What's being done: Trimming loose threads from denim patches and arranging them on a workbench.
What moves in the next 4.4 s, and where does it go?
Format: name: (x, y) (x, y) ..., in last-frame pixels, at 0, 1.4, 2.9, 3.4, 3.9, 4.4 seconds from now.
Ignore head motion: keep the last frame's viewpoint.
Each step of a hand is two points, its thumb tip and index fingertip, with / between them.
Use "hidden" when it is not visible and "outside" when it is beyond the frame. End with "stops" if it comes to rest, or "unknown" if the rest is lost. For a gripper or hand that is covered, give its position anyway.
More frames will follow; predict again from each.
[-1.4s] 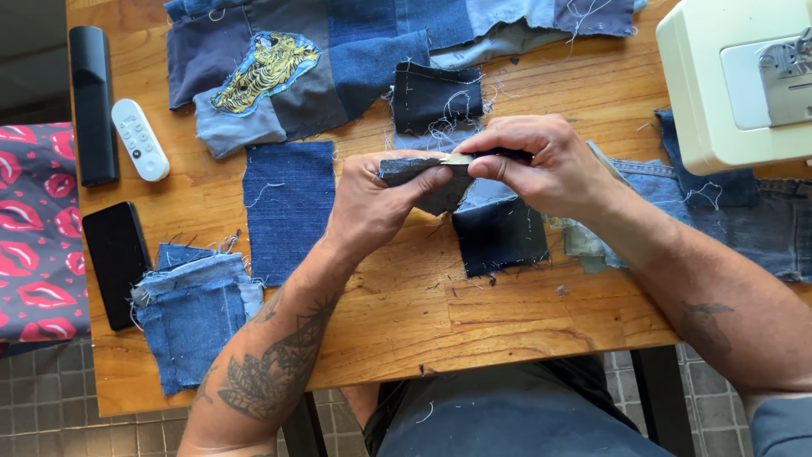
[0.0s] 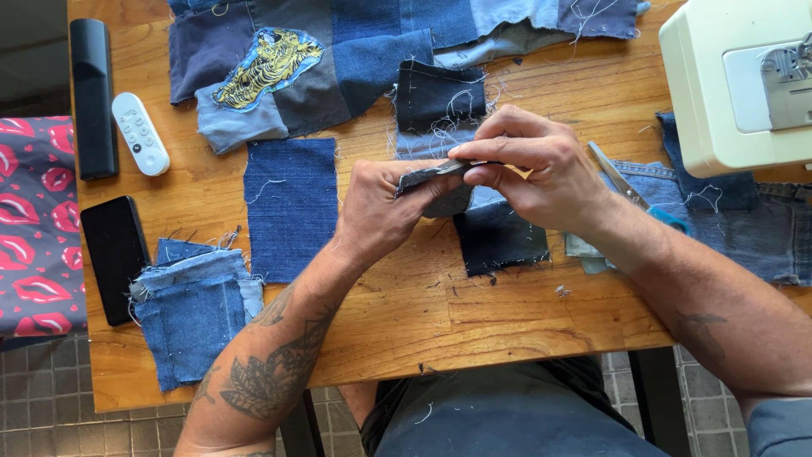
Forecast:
small gray-blue denim patch: (435, 188) (391, 134) (416, 154) (429, 159) (421, 152) (404, 138)
blue-handled thread snips: (475, 163) hidden (476, 139) (490, 150) (504, 161) (523, 122)
left hand: (458, 172)/(460, 176) (413, 135)/(379, 96) (443, 154)/(426, 138) (452, 166)/(438, 153) (432, 147)/(423, 143) (387, 120)/(407, 132)
right hand: (460, 170)/(453, 153) (470, 161)/(455, 159) (484, 148)/(473, 158) (481, 147)/(472, 160) (459, 166)/(471, 157) (487, 125)/(485, 143)

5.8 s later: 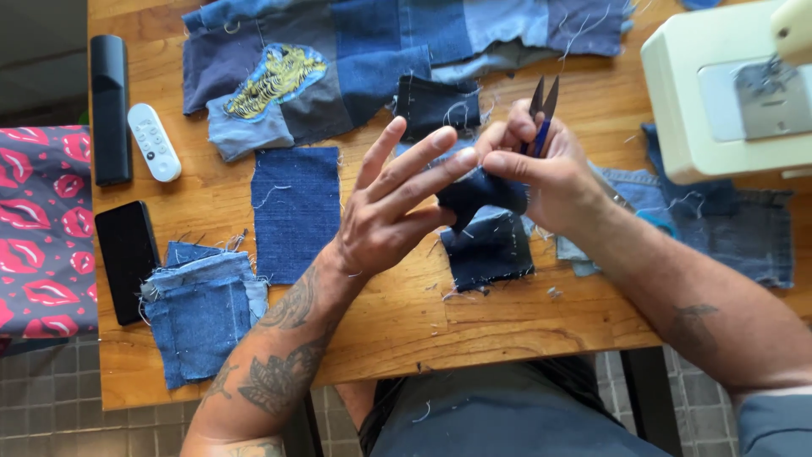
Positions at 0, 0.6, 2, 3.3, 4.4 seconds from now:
small gray-blue denim patch: (482, 193) (425, 268) (190, 328) stops
two-tone navy and light blue denim patch: (490, 248) (490, 248) (469, 211) (466, 218) (458, 201)
blue-handled thread snips: (540, 119) (534, 109) (553, 120) (528, 126) (476, 161)
left hand: (459, 216)/(452, 214) (372, 277)/(365, 268) (452, 230)/(435, 189) (461, 216)/(459, 189) (439, 208)/(439, 166)
right hand: (491, 162)/(527, 139) (484, 123)/(517, 129) (488, 151)/(541, 131) (472, 178)/(514, 150) (473, 172)/(468, 146)

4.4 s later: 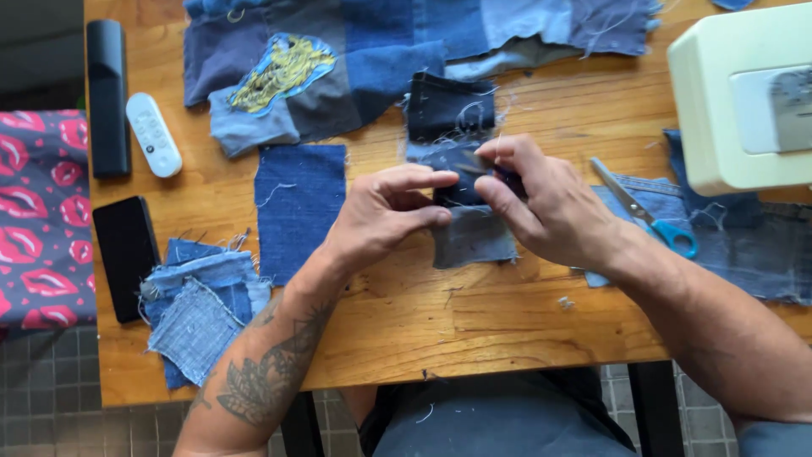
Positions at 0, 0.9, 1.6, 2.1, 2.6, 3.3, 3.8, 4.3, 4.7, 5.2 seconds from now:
two-tone navy and light blue denim patch: (471, 209) (445, 228) stops
left hand: (451, 216)/(452, 173) (438, 254)/(453, 212) (437, 256)/(456, 210) stops
right hand: (489, 182)/(484, 154) (468, 213)/(437, 205) (452, 219)/(434, 208) (462, 216)/(439, 210) (470, 217)/(445, 210) (468, 217)/(447, 212) (467, 218)/(443, 213) (467, 215)/(443, 210) (466, 218)/(440, 211) (461, 220)/(444, 214)

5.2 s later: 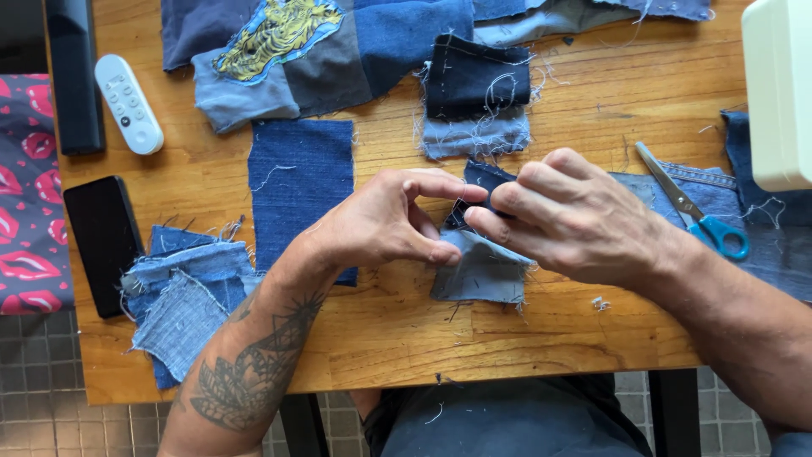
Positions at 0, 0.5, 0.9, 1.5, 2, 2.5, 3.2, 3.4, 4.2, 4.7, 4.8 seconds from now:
two-tone navy and light blue denim patch: (480, 236) (480, 236) (479, 235) (479, 237) (478, 239) (477, 238) (476, 238) (476, 237) (490, 171) (491, 179) (489, 188)
blue-handled thread snips: hidden hidden hidden hidden hidden hidden hidden hidden (528, 245) (501, 263) (498, 278)
left hand: (461, 262)/(485, 197) (459, 262)/(485, 197) (457, 263)/(485, 196) (457, 265)/(484, 194) (456, 268)/(486, 194) (454, 269)/(486, 193) (455, 269)/(487, 191) (455, 269)/(487, 190) (468, 215)/(468, 121) (459, 175)/(470, 159) (454, 184)/(474, 187)
right hand: (495, 219)/(474, 211) (504, 211)/(477, 209) (508, 215)/(479, 205) (504, 220)/(481, 210) (496, 225)/(476, 217) (509, 218)/(481, 213) (501, 222)/(479, 214) (515, 213)/(484, 212) (464, 273)/(508, 200) (493, 220)/(503, 219) (488, 231)/(495, 230)

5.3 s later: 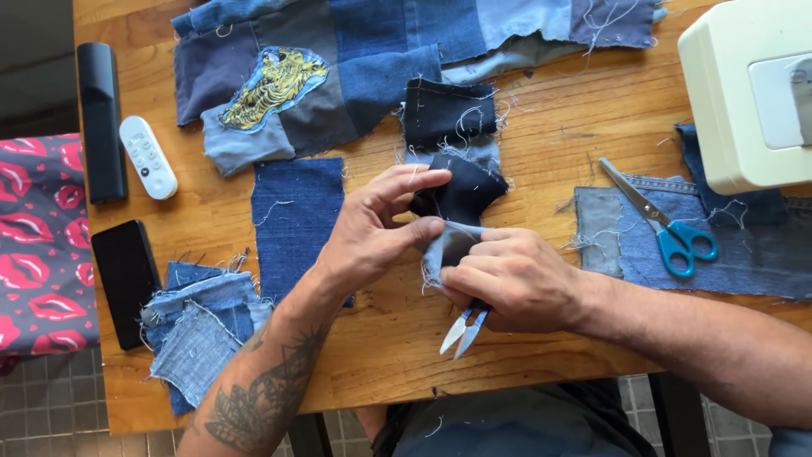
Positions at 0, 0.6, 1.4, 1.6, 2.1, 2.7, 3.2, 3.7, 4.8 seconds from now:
two-tone navy and light blue denim patch: (457, 220) (460, 220) (462, 237) (445, 246) (444, 244) (447, 247) (449, 251) stops
blue-handled thread snips: (467, 326) (471, 332) (526, 168) (453, 228) (449, 229) (453, 234) (452, 239) (451, 238) (452, 245)
left hand: (440, 222)/(439, 171) (445, 237)/(446, 191) (447, 265)/(461, 200) (433, 269)/(455, 209) (430, 272)/(457, 208) (426, 278)/(457, 207) (426, 282)/(460, 206) (424, 283)/(461, 206) (424, 289)/(464, 210)
right hand: (447, 279)/(443, 284) (444, 291)/(446, 286) (508, 183)/(494, 161) (465, 230)/(444, 205) (465, 231)/(450, 216) (489, 216)/(459, 218) (491, 219)/(460, 225) (487, 220)/(457, 223) (487, 227)/(457, 232)

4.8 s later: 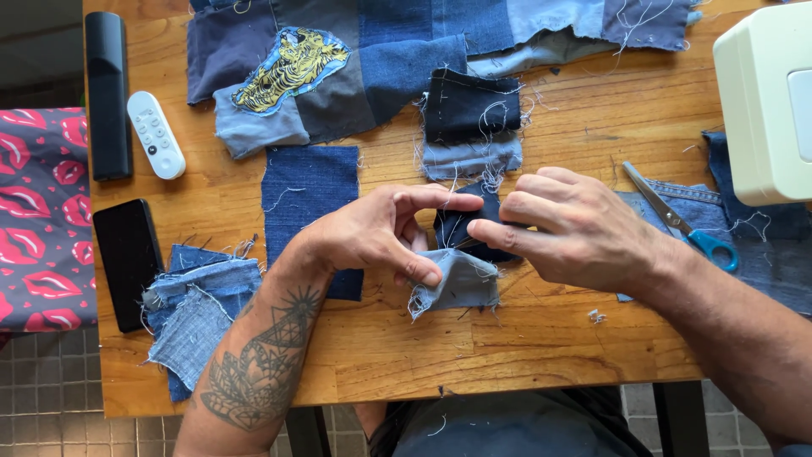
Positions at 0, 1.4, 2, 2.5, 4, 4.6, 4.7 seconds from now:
two-tone navy and light blue denim patch: (463, 251) (463, 253) (461, 252) (461, 251) (471, 219) (459, 237) (459, 238)
blue-handled thread snips: (469, 241) hidden (470, 242) hidden (495, 349) hidden hidden
left hand: (438, 285)/(481, 206) (430, 293)/(482, 200) (428, 296)/(483, 197) (426, 300)/(483, 192) (460, 246)/(465, 148) (449, 268)/(469, 165) (450, 267)/(469, 165)
right hand: (507, 225)/(475, 228) (520, 221)/(484, 230) (510, 225)/(478, 229) (511, 224)/(479, 227) (478, 299)/(455, 287) (484, 226)/(474, 199) (484, 232)/(477, 210)

